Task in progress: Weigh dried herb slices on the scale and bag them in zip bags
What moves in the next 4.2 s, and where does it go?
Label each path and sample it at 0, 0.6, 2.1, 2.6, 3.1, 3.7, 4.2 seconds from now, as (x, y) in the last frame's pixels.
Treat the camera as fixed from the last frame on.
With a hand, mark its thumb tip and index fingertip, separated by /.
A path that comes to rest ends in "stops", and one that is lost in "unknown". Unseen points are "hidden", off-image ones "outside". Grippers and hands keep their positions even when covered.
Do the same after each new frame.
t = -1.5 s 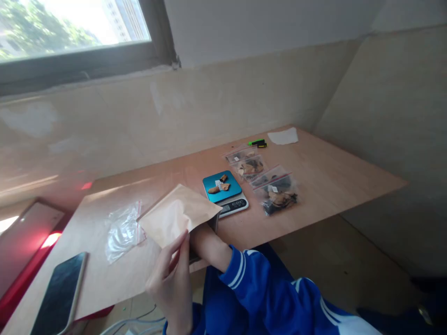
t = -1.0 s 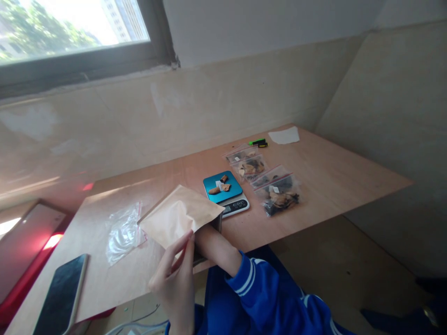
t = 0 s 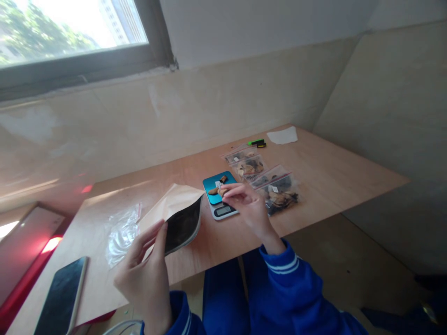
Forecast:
left hand: (166, 225)/(158, 222) (166, 238)/(158, 234) (182, 236)/(180, 233) (182, 237)/(177, 235) (169, 232)/(166, 228) (168, 233)/(163, 230) (169, 236)/(162, 233)
right hand: (222, 198)/(224, 197) (217, 178)/(216, 178) unknown

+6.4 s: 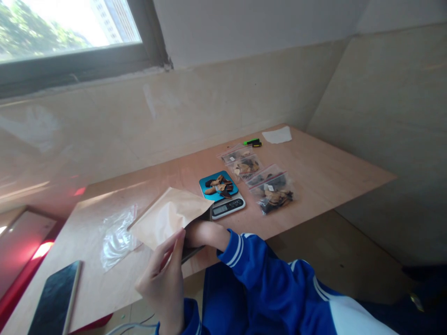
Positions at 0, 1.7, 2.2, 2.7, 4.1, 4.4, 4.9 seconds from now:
kraft paper pouch: (169, 218) (158, 224) (165, 227) (158, 228) (156, 230) (162, 217) (169, 206)
left hand: (180, 237)/(176, 234) (160, 242)/(154, 240) (171, 244)/(169, 241) (164, 245)/(161, 242) (155, 246)/(149, 243) (170, 239)/(167, 235) (156, 236)/(152, 229)
right hand: (173, 235)/(157, 238) (217, 198)/(208, 204) unknown

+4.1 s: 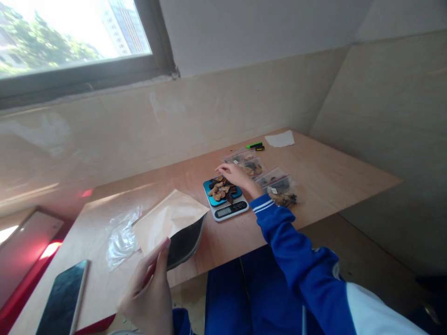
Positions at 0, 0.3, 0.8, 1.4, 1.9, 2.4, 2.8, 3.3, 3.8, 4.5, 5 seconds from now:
kraft paper pouch: (171, 223) (172, 214) (174, 207) (171, 205) stops
clear zip bag with red seal: (123, 238) (123, 238) (123, 238) (124, 233) (120, 217) (211, 184) (212, 193) (201, 201) (202, 221) (206, 251) (205, 250)
handful of dried herb slices: hidden hidden hidden hidden hidden hidden hidden hidden (228, 194) (228, 190) (231, 182)
left hand: (162, 245)/(157, 242) (176, 239)/(173, 235) (162, 236)/(158, 230) (141, 237)/(137, 245) (135, 234)/(128, 239) (212, 224)/(211, 220) (214, 225)/(210, 214) (200, 224)/(196, 226) (196, 227)/(193, 234) (194, 237)/(193, 249) unknown
right hand: (220, 171)/(215, 172) (229, 173)/(223, 175) (249, 191)/(242, 191) (253, 190)/(247, 190) (228, 204)/(220, 204) (216, 211)/(214, 209) (214, 215)/(215, 215) (224, 205)/(222, 209) (218, 203)/(220, 183) (225, 191)/(220, 187) (232, 180)/(227, 178)

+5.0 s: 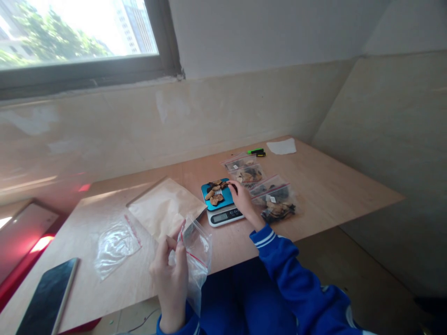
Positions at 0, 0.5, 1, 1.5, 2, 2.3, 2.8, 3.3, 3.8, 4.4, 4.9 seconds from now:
clear zip bag with red seal: (196, 260) (196, 259) (196, 257) (185, 254) (184, 256) (185, 257) (189, 255) (188, 257) (190, 261) (187, 256) (188, 256)
bunch of dried herb slices: (216, 193) (216, 193) (216, 193) (216, 193) (217, 192) (217, 192) (213, 180) (196, 232) (187, 245) stops
handful of dried herb slices: (229, 187) (228, 189) (197, 229) (183, 242) (183, 242) (183, 244) (185, 240) hidden hidden hidden hidden
right hand: (230, 185)/(226, 183) (227, 182)/(221, 185) (191, 220)/(186, 222) (206, 188)/(204, 179) (213, 198)/(210, 194) (215, 196)/(213, 194) (212, 186)/(213, 180) (195, 243)/(193, 234) (186, 259)/(178, 254) (205, 194)/(200, 195) (225, 199)/(222, 196)

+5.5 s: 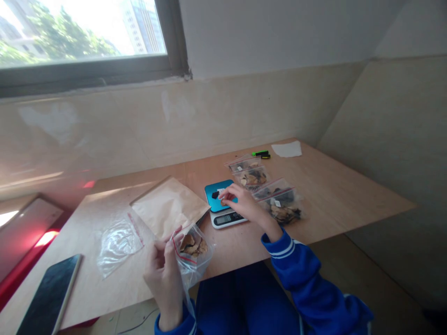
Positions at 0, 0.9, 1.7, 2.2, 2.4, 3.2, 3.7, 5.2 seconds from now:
clear zip bag with red seal: (193, 257) (196, 267) (197, 273) (218, 274) (219, 274) (207, 234) (210, 244) (215, 238)
bunch of dried herb slices: (192, 245) (198, 257) (200, 264) (218, 269) (220, 269) (218, 232) (229, 239) (233, 229)
left hand: (173, 239)/(174, 253) (173, 242)/(171, 260) (174, 243)/(174, 258) (202, 233)/(208, 239) (197, 230)/(205, 244) (191, 238)/(185, 223) (184, 244)/(195, 240) (175, 244)/(182, 240)
right hand: (224, 200)/(220, 200) (200, 228)/(193, 226) (208, 231)/(198, 240) (208, 218)/(206, 225) (212, 212)/(207, 229) (259, 198)/(237, 201) (233, 214)/(230, 219) (242, 211)/(232, 220)

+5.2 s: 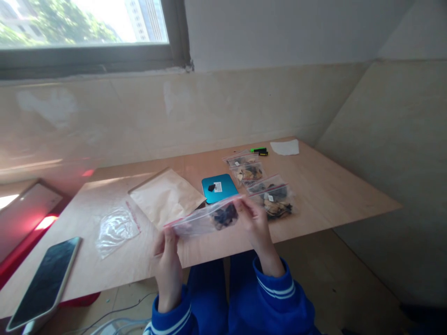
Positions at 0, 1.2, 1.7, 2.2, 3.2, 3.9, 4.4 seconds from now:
clear zip bag with red seal: (207, 224) (219, 220) (221, 224) (221, 231) stops
bunch of dried herb slices: (224, 217) (220, 229) (219, 232) (220, 238) stops
left hand: (169, 228)/(176, 225) (190, 221)/(193, 222) (205, 218)/(207, 217) (211, 223)/(212, 223) (213, 227)/(214, 229) (210, 227)/(213, 227) (209, 226)/(211, 227)
right hand: (233, 201)/(224, 209) (245, 200)/(237, 205) (222, 216)/(223, 199) (221, 215)/(220, 227) (213, 222)/(217, 226) stops

